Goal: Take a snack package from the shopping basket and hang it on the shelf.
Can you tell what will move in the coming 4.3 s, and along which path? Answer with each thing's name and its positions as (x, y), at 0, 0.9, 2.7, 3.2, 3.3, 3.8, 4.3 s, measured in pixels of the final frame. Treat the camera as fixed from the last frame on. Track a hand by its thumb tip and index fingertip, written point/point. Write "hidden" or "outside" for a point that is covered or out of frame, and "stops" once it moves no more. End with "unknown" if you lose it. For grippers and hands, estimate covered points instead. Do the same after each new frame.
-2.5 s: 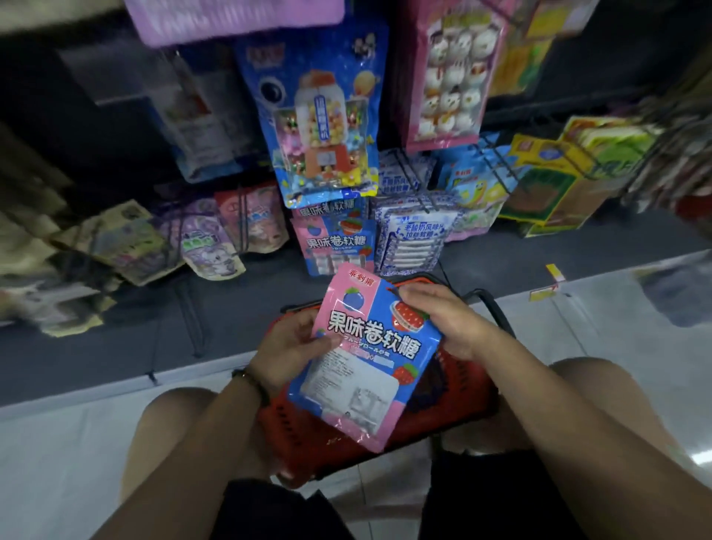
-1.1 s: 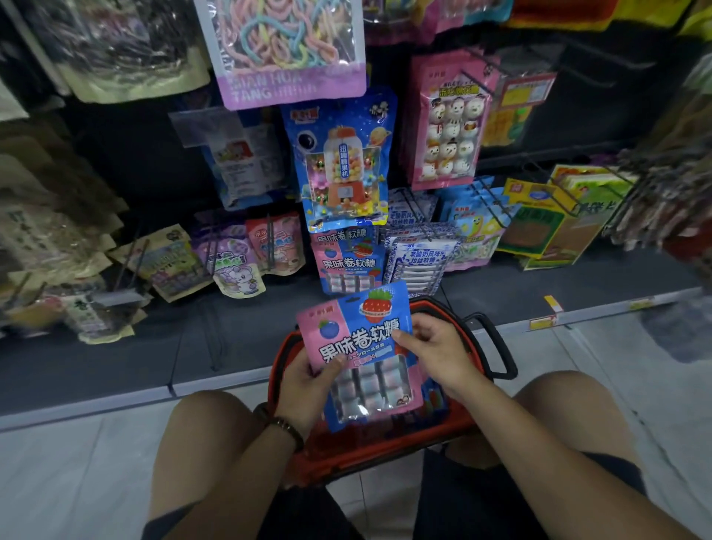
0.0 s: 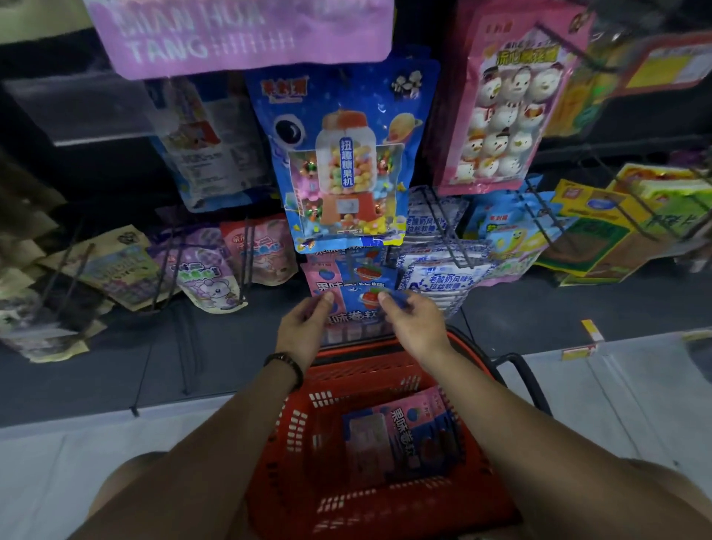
pink and blue fruit roll candy pack: (358, 314) (350, 296) (351, 290) stops
pink and blue fruit roll candy pack: (398, 439) (398, 439) (400, 435) (385, 426) (389, 424) (397, 416) (356, 420)
left hand: (332, 295)/(336, 296) (325, 267)/(326, 282) (392, 427)/(389, 426) (378, 423)/(373, 423) (368, 427)/(363, 426) (367, 475)/(343, 382) (336, 470)/(310, 453)
right hand: (381, 292)/(382, 299) (383, 265)/(390, 282) (426, 437)/(436, 436) (411, 426)/(415, 409) (414, 415)/(411, 410) (430, 398)/(410, 394) (387, 503)/(379, 472)

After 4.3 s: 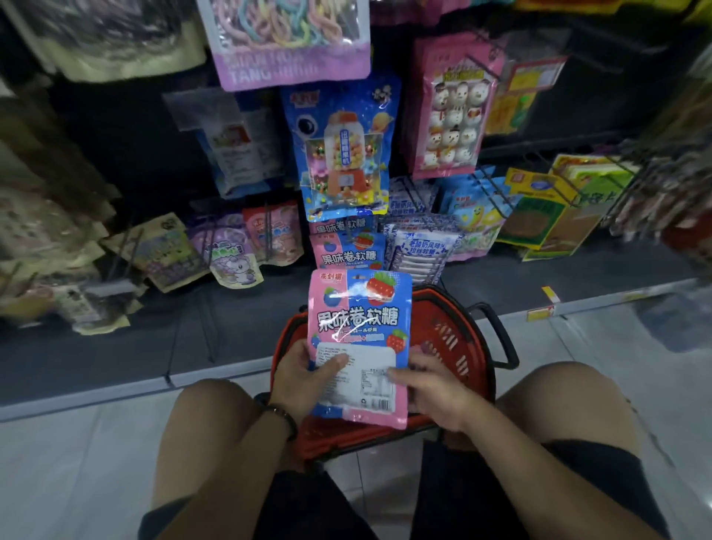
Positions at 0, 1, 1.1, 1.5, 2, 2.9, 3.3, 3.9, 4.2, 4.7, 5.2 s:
pink and blue fruit roll candy pack: (358, 347) (359, 333) (359, 328) (360, 286) (353, 264) (351, 253) stops
pink and blue fruit roll candy pack: (408, 380) (408, 380) (408, 380) (408, 380) (408, 380) (408, 380) (408, 380) (399, 387) (399, 391) (389, 400) (386, 402)
left hand: (347, 359)/(326, 357) (340, 342)/(341, 337) (339, 334)/(341, 327) (341, 295)/(337, 290) (339, 259)/(339, 264) (329, 229)/(328, 249) (332, 245)/(315, 261) (383, 342)/(388, 340) (381, 342)/(384, 340) (376, 341)/(378, 341) (376, 342)/(377, 340)
right hand: (384, 374)/(377, 364) (388, 324)/(384, 312) (389, 322)/(385, 314) (386, 287)/(387, 282) (375, 256)/(375, 261) (369, 228)/(373, 247) (378, 265)/(379, 258) (425, 372)/(424, 371) (424, 377)/(435, 375) (407, 391)/(423, 384) (407, 392)/(414, 396)

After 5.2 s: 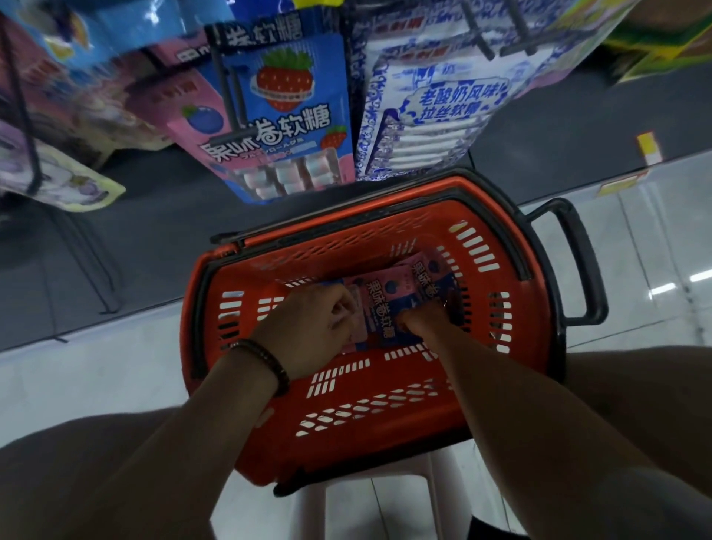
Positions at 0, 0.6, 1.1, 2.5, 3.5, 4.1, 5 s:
pink and blue fruit roll candy pack: (376, 308) (364, 303) (355, 312) (295, 361) (279, 215) (267, 152) (276, 142)
left hand: (352, 313)/(355, 302) (352, 313)/(352, 306) (334, 345)/(302, 299) (273, 441)/(282, 423) (223, 259)/(220, 253) (206, 143)/(214, 148) (191, 129)/(169, 158)
right hand: (403, 319)/(412, 322) (387, 312)/(392, 312) (380, 341)/(373, 337) (387, 445)/(387, 429) (335, 222)/(328, 216) (292, 94)/(304, 120) (400, 201)/(385, 205)

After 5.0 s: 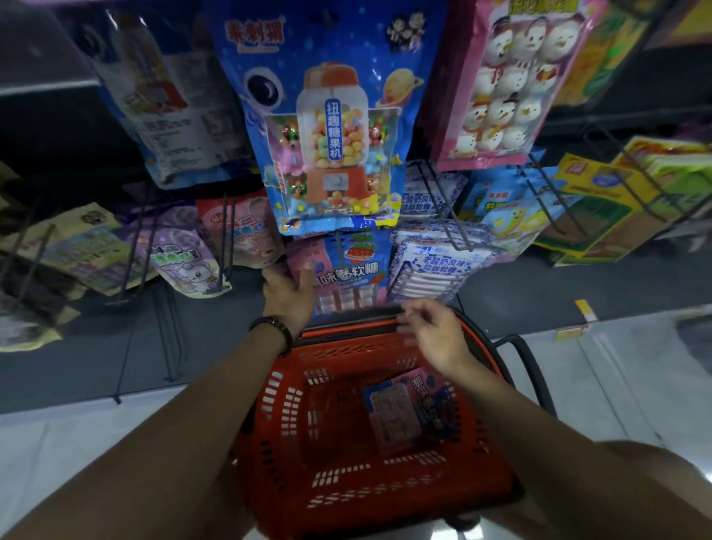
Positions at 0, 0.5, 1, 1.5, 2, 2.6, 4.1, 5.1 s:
pink and blue fruit roll candy pack: (409, 409) (411, 403) (389, 404) (365, 410) (374, 407) (381, 423) (366, 373) (347, 287)
left hand: (311, 262)/(286, 273) (406, 409)/(394, 420) (406, 427)/(394, 440) (391, 415)/(386, 427) (368, 417)/(369, 427) (352, 443)/(340, 391) (338, 416)/(339, 391) (322, 277)/(326, 290)
right hand: (410, 314)/(401, 315) (441, 414)/(445, 411) (421, 414)/(435, 407) (402, 416)/(413, 413) (403, 409)/(404, 395) (418, 389)/(408, 382) (425, 369)/(420, 360) (371, 272)/(380, 291)

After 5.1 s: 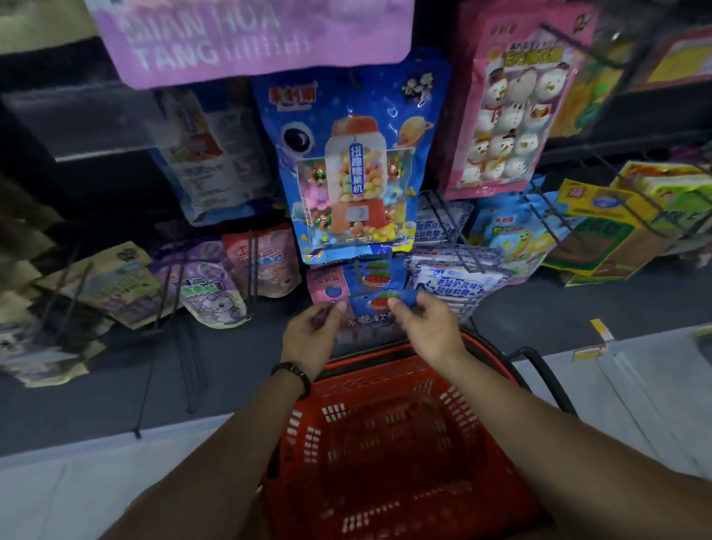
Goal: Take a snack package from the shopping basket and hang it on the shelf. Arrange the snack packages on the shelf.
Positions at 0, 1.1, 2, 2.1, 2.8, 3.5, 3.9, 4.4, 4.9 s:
pink and blue fruit roll candy pack: (365, 312) (355, 301) (353, 286) stops
white and blue yogurt candy packs: (456, 284) (456, 284) (456, 284) (456, 284) (463, 273) (466, 250) (468, 256) stops
left hand: (343, 302)/(346, 315) (353, 317)/(346, 287) (363, 318)/(341, 273) (371, 330)/(355, 296) (449, 300)/(448, 250) (453, 290)/(443, 232) (453, 307)/(453, 301) (340, 257)/(354, 158) (335, 216)/(360, 121)
right hand: (389, 295)/(397, 314) (373, 316)/(380, 280) (377, 306)/(377, 274) (400, 315)/(393, 307) (464, 289)/(470, 250) (469, 280)/(467, 236) (463, 328)/(452, 319) (405, 244)/(398, 137) (396, 198)/(380, 97)

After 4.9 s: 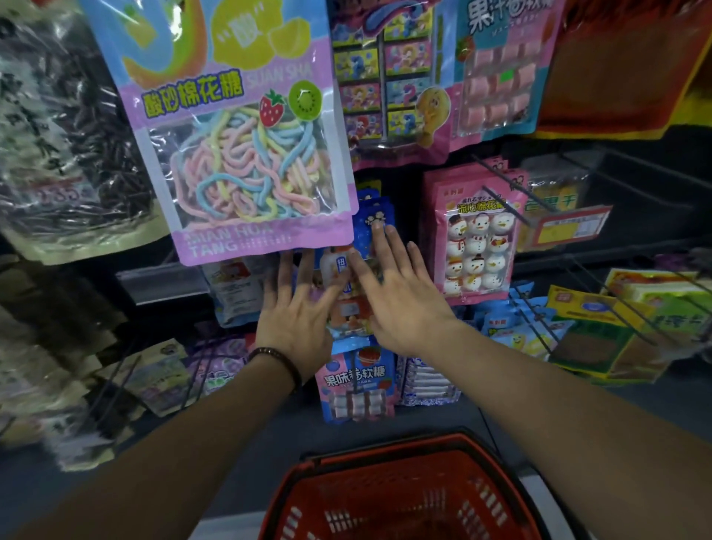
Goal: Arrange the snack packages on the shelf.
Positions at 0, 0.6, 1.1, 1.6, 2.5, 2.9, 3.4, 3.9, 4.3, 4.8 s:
blue gumball machine candy bag: (347, 278) (347, 277) (340, 290) (352, 297) stops
blue and pink marshmallow rope bag: (228, 106) (228, 106) (228, 106) (217, 95) (258, 91) (253, 84) (259, 80) stops
cream sunflower seed bag: (67, 128) (67, 128) (67, 128) (67, 128) (67, 128) (67, 128) (51, 134) (97, 132) (123, 128) (78, 86)
left hand: (328, 327)/(344, 260) (322, 338)/(337, 274) (272, 393)/(284, 333) (206, 164)/outside (233, 130)/outside (227, 134)/(202, 1) (41, 195)/outside (91, 167)/outside (117, 149)/(24, 15) outside
right hand: (376, 313)/(357, 244) (381, 322)/(359, 252) (358, 350)/(338, 276) (209, 172)/outside (276, 109)/outside (278, 115)/outside (51, 164)/outside (75, 162)/outside (93, 128)/(47, 18) outside

